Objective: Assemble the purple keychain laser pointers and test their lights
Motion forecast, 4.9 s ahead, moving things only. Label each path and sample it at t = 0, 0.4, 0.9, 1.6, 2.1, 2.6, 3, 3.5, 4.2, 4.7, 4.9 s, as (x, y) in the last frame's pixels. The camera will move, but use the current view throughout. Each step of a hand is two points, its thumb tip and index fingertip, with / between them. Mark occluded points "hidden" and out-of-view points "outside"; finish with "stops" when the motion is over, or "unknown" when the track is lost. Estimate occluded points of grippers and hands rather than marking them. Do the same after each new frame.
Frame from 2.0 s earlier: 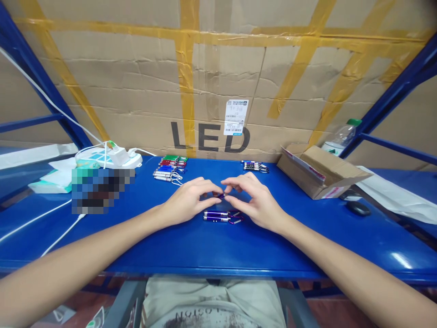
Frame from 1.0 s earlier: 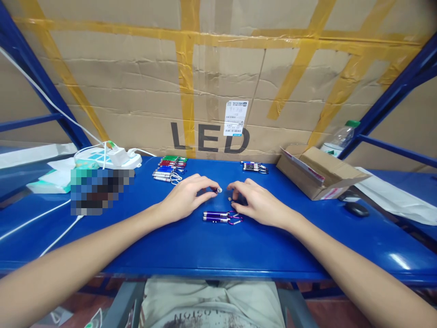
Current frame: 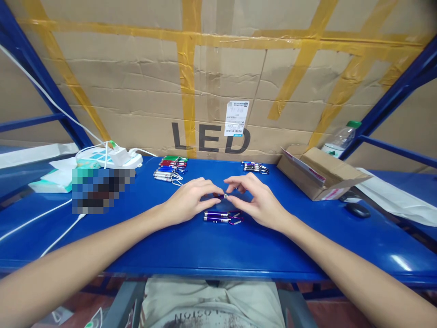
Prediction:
right hand: (230, 196)/(224, 183) (231, 200)/(225, 193) (229, 196)/(223, 186) (232, 196)/(224, 190) (238, 190)/(232, 192) (236, 193)/(232, 192) (231, 190)/(228, 188) (233, 194)/(227, 187) (231, 196)/(224, 191) stops

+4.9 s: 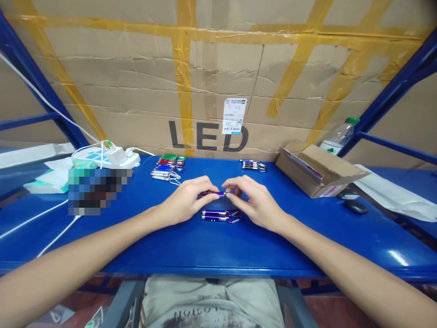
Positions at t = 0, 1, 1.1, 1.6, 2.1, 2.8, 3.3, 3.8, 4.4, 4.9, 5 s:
right hand: (229, 195)/(223, 189) (227, 191)/(224, 182) (227, 192)/(223, 184) (225, 195)/(222, 187) (226, 193)/(221, 186) (224, 195)/(221, 185) (241, 185)/(239, 185) (240, 192)/(239, 189) (235, 192)/(237, 192) (233, 183)/(230, 187) (232, 183)/(229, 185)

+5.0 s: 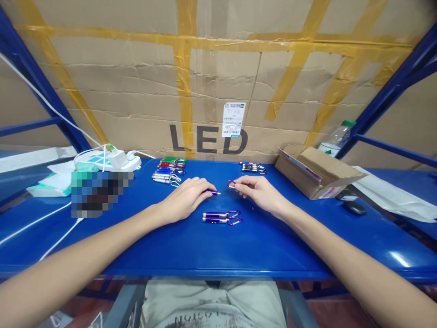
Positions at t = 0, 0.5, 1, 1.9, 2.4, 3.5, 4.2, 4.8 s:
purple carabiner clip: (232, 185) (228, 186) (226, 187) (226, 187) (226, 188) (227, 189) (229, 186) (229, 194)
right hand: (232, 185)/(229, 187) (229, 186)/(230, 189) (228, 186)/(230, 191) (228, 189)/(228, 191) (228, 189)/(232, 192) (229, 192)/(234, 196) (233, 180)/(234, 186) (229, 186)/(232, 190)

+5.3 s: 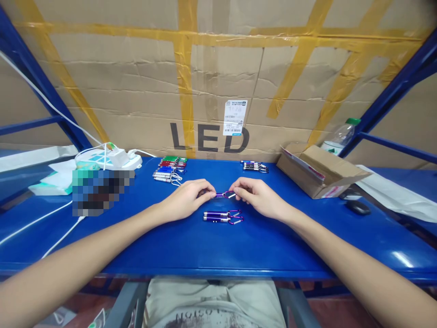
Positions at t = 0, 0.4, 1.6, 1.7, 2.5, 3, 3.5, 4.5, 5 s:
purple keychain laser pointer: (216, 196) (217, 205) (215, 203) (215, 202) (214, 199) stops
purple keychain laser pointer: (216, 214) (216, 214) (216, 207) (215, 206) (215, 203) stops
purple keychain laser pointer: (216, 219) (216, 219) (218, 211) (218, 210) (217, 207) stops
purple carabiner clip: (229, 195) (232, 204) (232, 205) (232, 204) (231, 201) stops
left hand: (216, 193)/(216, 195) (219, 203)/(217, 203) (220, 213)/(220, 203) (220, 212)/(220, 202) (218, 209)/(220, 199) stops
right hand: (232, 188)/(231, 193) (236, 196)/(234, 202) (231, 199)/(231, 202) (232, 199)/(230, 201) (229, 210)/(233, 204) (231, 205)/(232, 202) (228, 209)/(229, 202) (230, 203)/(231, 204) (228, 206)/(231, 205)

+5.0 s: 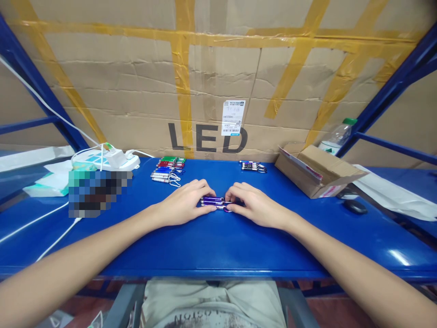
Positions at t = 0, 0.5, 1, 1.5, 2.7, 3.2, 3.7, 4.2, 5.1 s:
right hand: (227, 206)/(229, 206) (228, 204)/(230, 206) (229, 203)/(231, 206) (229, 200)/(231, 204) (231, 211)/(230, 204) (239, 207)/(232, 205) stops

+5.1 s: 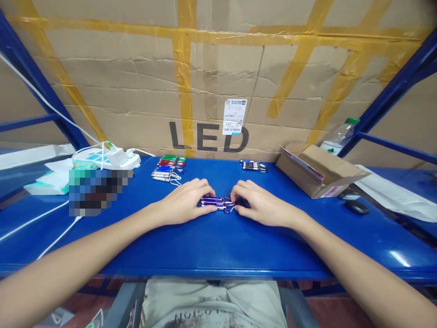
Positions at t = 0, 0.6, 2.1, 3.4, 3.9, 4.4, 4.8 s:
purple keychain laser pointer: (212, 200) (212, 199) (203, 198) (214, 199) stops
purple keychain laser pointer: (212, 203) (212, 203) (203, 202) (216, 204) stops
purple keychain laser pointer: (216, 208) (216, 208) (206, 206) (223, 212) (231, 186) (231, 196) (231, 194)
left hand: (217, 208)/(215, 199) (217, 209)/(216, 199) (207, 207)/(205, 199) (212, 210)/(212, 202) (204, 164)/(212, 170) (183, 148)/(208, 158) (185, 148)/(209, 159)
right hand: (237, 206)/(235, 206) (237, 203)/(237, 206) (237, 198)/(239, 203) (223, 216)/(225, 212) (232, 189)/(228, 187) (227, 200)/(223, 202) (228, 199)/(223, 200)

